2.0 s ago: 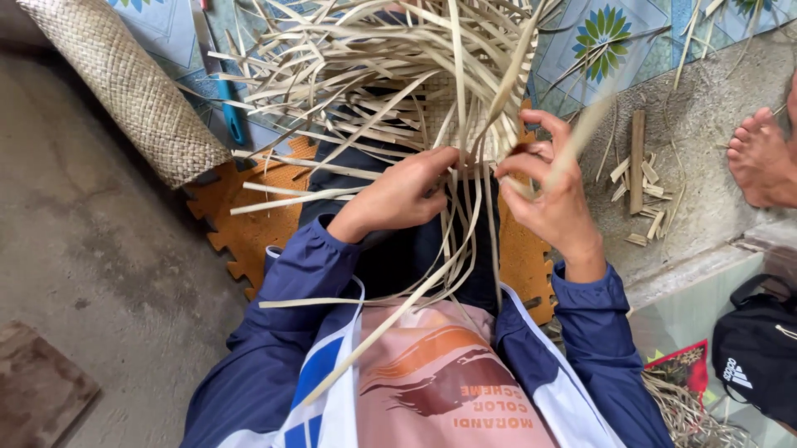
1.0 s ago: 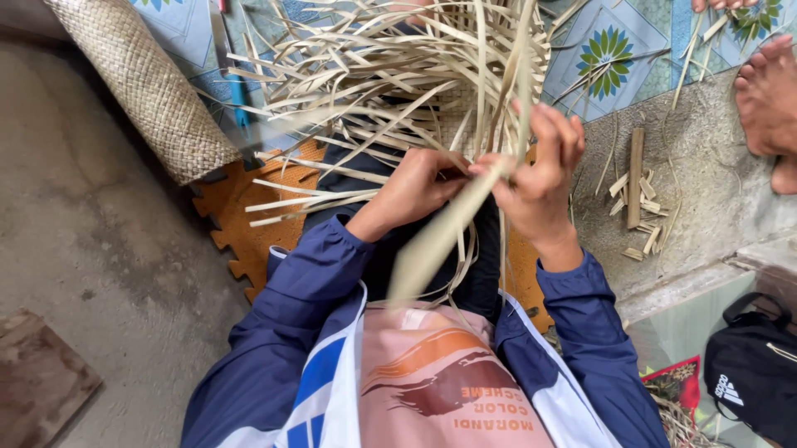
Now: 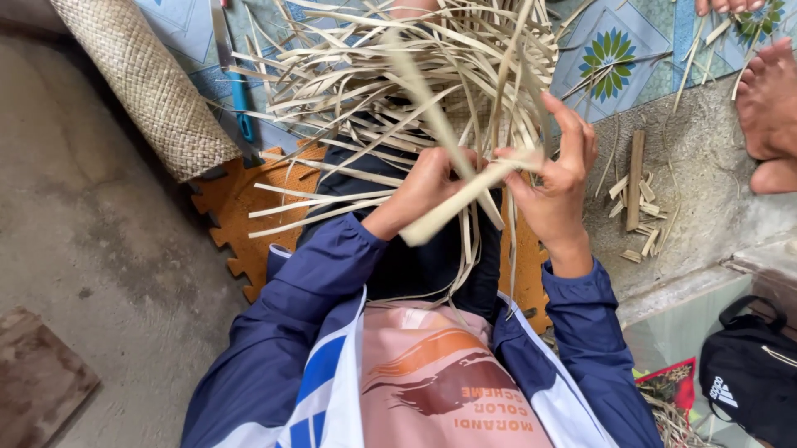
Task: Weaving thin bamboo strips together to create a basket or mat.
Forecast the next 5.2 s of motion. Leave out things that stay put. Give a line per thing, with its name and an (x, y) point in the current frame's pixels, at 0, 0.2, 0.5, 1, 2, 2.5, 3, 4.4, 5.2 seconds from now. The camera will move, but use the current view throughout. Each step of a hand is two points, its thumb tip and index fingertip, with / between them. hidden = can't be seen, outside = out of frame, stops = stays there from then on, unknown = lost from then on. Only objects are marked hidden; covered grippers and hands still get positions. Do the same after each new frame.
left hand: (488, 183)/(480, 181) (485, 177)/(485, 178) (481, 175)/(486, 173) (480, 176)/(483, 169) (486, 184)/(477, 181) (479, 197)/(481, 171) (477, 191)/(469, 191) (494, 183)/(500, 174) (506, 187)/(503, 185)
right hand: (482, 164)/(500, 154) (494, 170)/(512, 146) (491, 172)/(508, 169) (486, 195)/(486, 195) (496, 186)/(506, 182) (488, 181)/(504, 182) (489, 194)/(503, 180) (527, 175)/(526, 177) (524, 174)/(521, 179)

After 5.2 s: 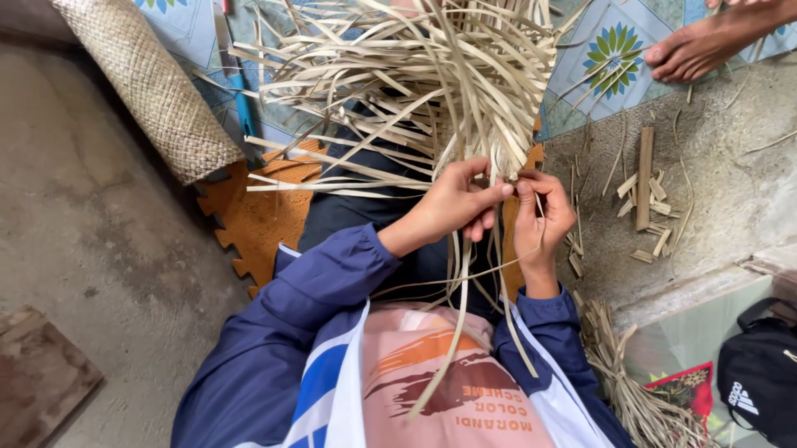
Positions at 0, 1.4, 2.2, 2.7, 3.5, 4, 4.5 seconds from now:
partly woven bamboo basket with loose strips: (473, 90) (482, 79) (486, 78) (488, 80) (490, 82) (485, 82) (477, 80)
left hand: (503, 190)/(500, 188) (469, 170)/(451, 175) (459, 172)/(462, 170) (468, 174)/(470, 169) (469, 173)/(471, 172) (461, 174)/(458, 179) (464, 175)/(460, 182)
right hand: (523, 177)/(520, 182) (505, 165)/(512, 171) (503, 168)/(509, 173) (617, 220)/(708, 207) (485, 158)/(491, 159) (484, 187)/(470, 189) (481, 189)/(470, 190)

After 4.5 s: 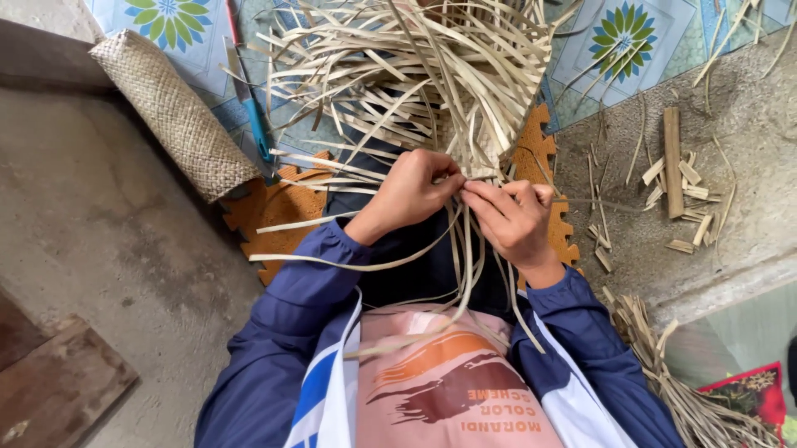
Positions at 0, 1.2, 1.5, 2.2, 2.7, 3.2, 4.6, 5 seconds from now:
partly woven bamboo basket with loose strips: (461, 85) (463, 90) (465, 106) (466, 102) (456, 107) (459, 114) (456, 120) (459, 123)
left hand: (459, 177)/(456, 185) (465, 179)/(461, 185) (470, 179)/(462, 190) (477, 204)/(464, 207) (473, 193)/(477, 196) (474, 199)/(465, 214) (468, 211)/(478, 197) (470, 218)/(476, 207)
right hand: (474, 189)/(463, 192) (467, 185)/(477, 185) (478, 190)/(476, 193) (470, 185)/(479, 184) (476, 187)/(491, 187) (472, 212)/(481, 215) (488, 192)/(488, 177) (485, 206)/(490, 194)

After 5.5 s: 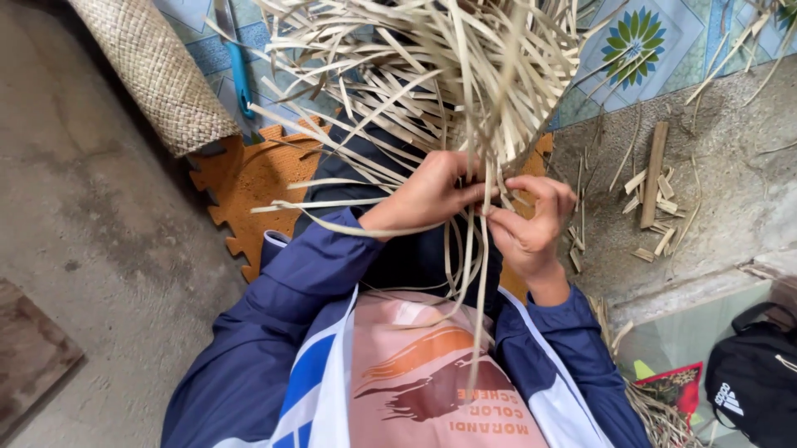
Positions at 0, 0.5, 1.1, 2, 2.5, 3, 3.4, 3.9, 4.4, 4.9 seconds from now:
partly woven bamboo basket with loose strips: (486, 85) (483, 95) (481, 96) (488, 92) (487, 89) (488, 86) (499, 82) (507, 75) (516, 66) (513, 55)
left hand: (490, 190)/(476, 201) (485, 196)/(473, 206) (486, 191)/(479, 201) (494, 200)/(476, 207) (488, 188)/(470, 200) (500, 178)/(460, 179) (489, 197)/(461, 172) (511, 180)/(521, 172) (362, 114)/(334, 94) (485, 160)/(468, 161)
right hand: (478, 205)/(487, 213) (493, 199)/(494, 191) (505, 200)/(499, 195) (491, 170)/(499, 172) (503, 187)/(510, 183) (488, 269)/(465, 258) (512, 177)/(505, 175) (507, 168)/(503, 156) (499, 155)/(505, 155) (493, 150)/(501, 151)

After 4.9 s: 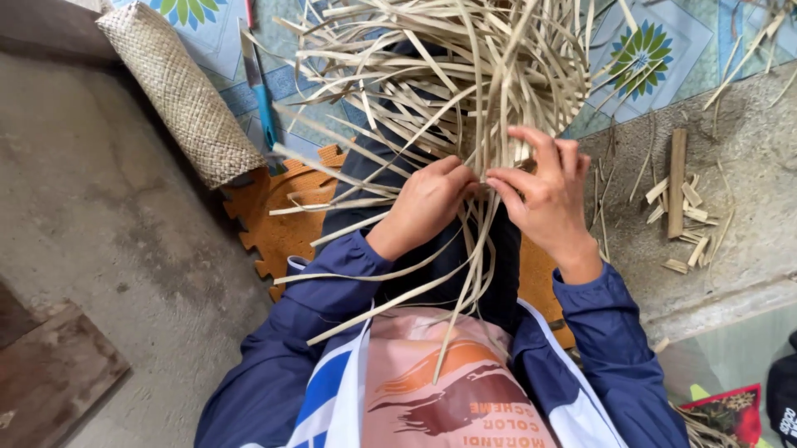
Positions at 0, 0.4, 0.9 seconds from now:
right hand: (485, 174)/(494, 174) (469, 172)/(477, 166) (466, 184)/(487, 193)

